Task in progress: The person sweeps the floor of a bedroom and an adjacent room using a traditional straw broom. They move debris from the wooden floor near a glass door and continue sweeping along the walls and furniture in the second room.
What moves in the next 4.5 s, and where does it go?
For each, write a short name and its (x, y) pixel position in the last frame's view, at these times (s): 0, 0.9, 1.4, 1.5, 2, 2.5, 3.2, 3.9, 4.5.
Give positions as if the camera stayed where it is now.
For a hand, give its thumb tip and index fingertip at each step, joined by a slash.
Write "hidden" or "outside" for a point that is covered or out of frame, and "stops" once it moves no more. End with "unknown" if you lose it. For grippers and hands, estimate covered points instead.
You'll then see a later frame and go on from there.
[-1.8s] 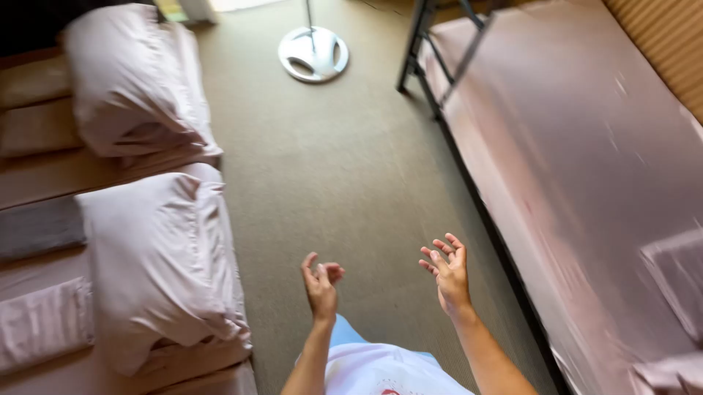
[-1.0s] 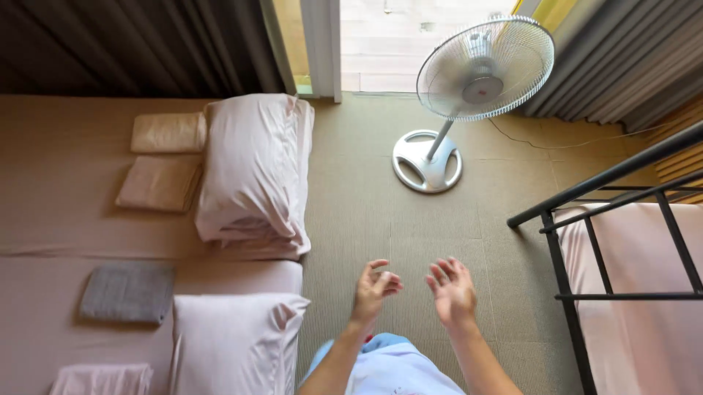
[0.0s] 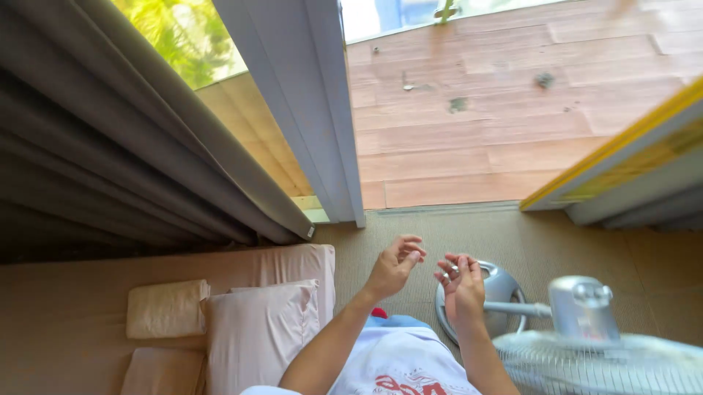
straw broom with wooden handle: hidden hidden outside outside outside outside outside (572, 55) (462, 147)
left hand: (415, 252)/(420, 243) (497, 17)/(498, 10) outside outside outside outside outside (634, 10)/(641, 13) (491, 89)/(494, 87)
right hand: (461, 259)/(456, 258) (545, 42)/(531, 47) outside outside outside outside outside outside (573, 13)/(550, 13)

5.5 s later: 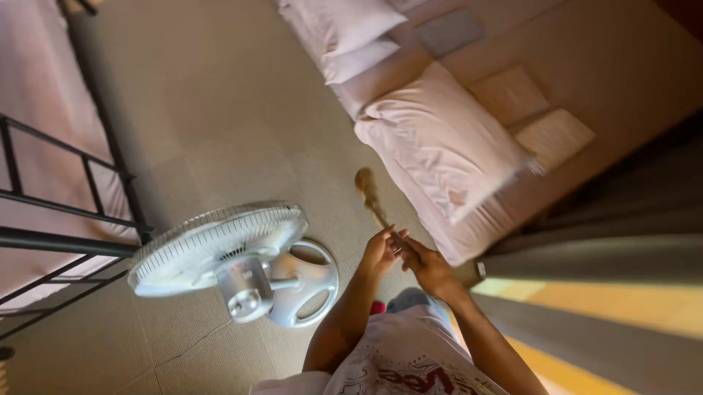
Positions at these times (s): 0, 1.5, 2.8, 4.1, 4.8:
straw broom with wooden handle: (376, 211) outside outside outside outside
left hand: (391, 231)/(398, 233) outside outside outside outside
right hand: (404, 253)/(400, 238) outside outside outside outside

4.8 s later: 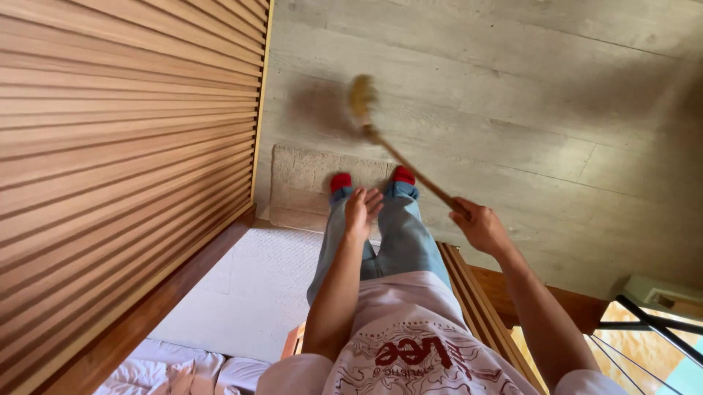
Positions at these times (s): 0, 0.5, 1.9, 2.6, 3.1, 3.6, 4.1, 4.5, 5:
straw broom with wooden handle: (387, 146) (281, 121) (296, 98) (482, 62) (359, 192) (461, 82) (439, 236) (486, 145) (502, 266)
left hand: (363, 188)/(365, 183) (299, 158)/(306, 156) (314, 120)/(322, 123) (412, 105)/(409, 107) (371, 108)/(370, 115) (366, 71)/(365, 80) (398, 184)/(396, 186) (437, 187)/(431, 192) (463, 263)/(454, 256)
right hand: (452, 214)/(456, 200) (332, 145)/(335, 143) (344, 119)/(349, 120) (511, 183)/(509, 183) (321, 224)/(317, 220) (392, 139)/(388, 135) (395, 237)/(393, 241) (433, 189)/(431, 190) (460, 261)/(459, 261)

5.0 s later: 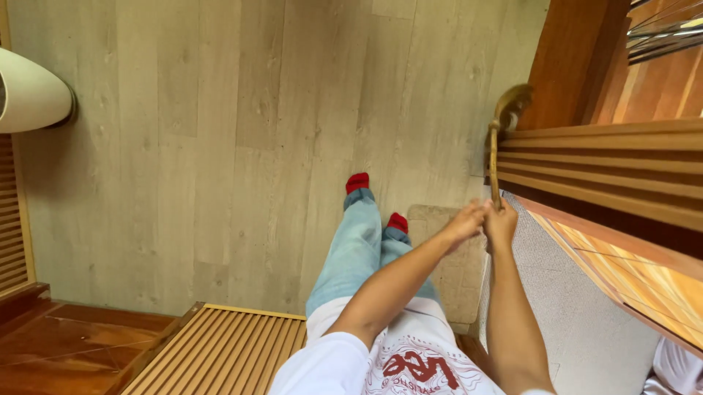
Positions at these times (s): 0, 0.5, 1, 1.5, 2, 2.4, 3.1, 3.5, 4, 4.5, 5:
straw broom with wooden handle: (494, 148) (319, 133) (544, 56) (430, 63) outside outside outside outside outside (384, 9) outside
left hand: (487, 205)/(484, 199) (398, 167)/(399, 167) (508, 137)/(488, 132) (500, 85)/(490, 89) (576, 66)/(563, 62) (488, 51)/(480, 54) outside outside outside (451, 2)/(452, 4) outside
right hand: (487, 200)/(489, 194) (389, 171)/(389, 165) (550, 119)/(562, 118) (486, 98)/(479, 103) (619, 41)/(629, 43) (516, 23)/(513, 18) outside outside outside outside outside

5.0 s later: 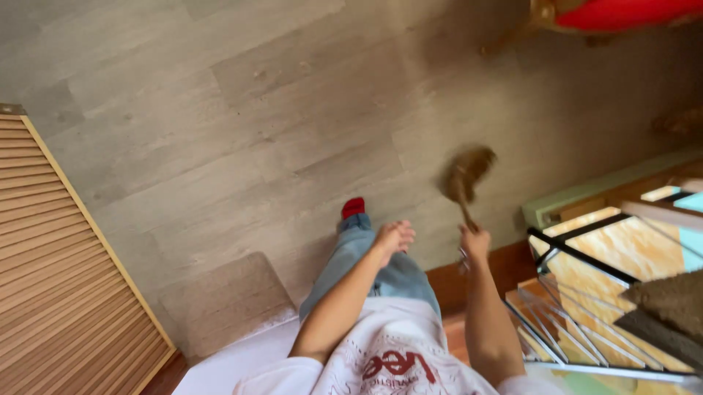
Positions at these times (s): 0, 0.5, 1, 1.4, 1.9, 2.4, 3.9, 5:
straw broom with wooden handle: (462, 192) (509, 142) (643, 171) (604, 150) (569, 185) (584, 159) (586, 78) (388, 105)
left hand: (403, 226)/(410, 225) (509, 234)/(505, 226) (554, 225)/(543, 215) (586, 224)/(571, 214) (522, 226)/(520, 226) (538, 205)/(536, 204) (589, 137)/(576, 140) (454, 139)/(456, 134)
right hand: (462, 225)/(465, 223) (515, 242)/(526, 234) (617, 207)/(616, 206) (628, 213)/(632, 200) (555, 233)/(556, 228) (613, 238)/(618, 231) (601, 148)/(597, 132) (465, 120)/(461, 122)

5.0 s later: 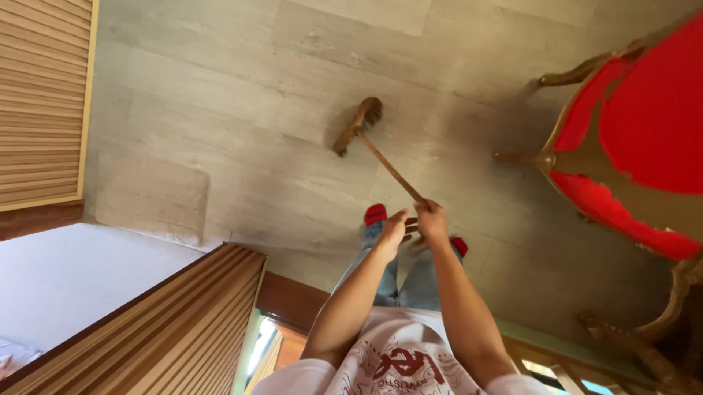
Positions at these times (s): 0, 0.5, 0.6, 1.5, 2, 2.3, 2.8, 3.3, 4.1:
straw broom with wooden handle: (371, 148) (530, 111) (509, 136) (516, 112) (433, 108) (485, 165) (437, 78) (486, 77) outside
left hand: (404, 213)/(411, 211) (454, 208)/(460, 211) (440, 201)/(446, 201) (485, 170)/(489, 173) (460, 180)/(465, 188) (463, 199)/(468, 200) (443, 157)/(449, 163) (445, 147)/(445, 149) (532, 74)/(527, 85)
right hand: (417, 206)/(416, 205) (516, 173)/(523, 168) (498, 173)/(503, 171) (514, 168)/(515, 173) (477, 201)/(480, 196) (474, 215)/(474, 213) (458, 167)/(469, 158) (461, 139)/(469, 135) (577, 54)/(587, 55)

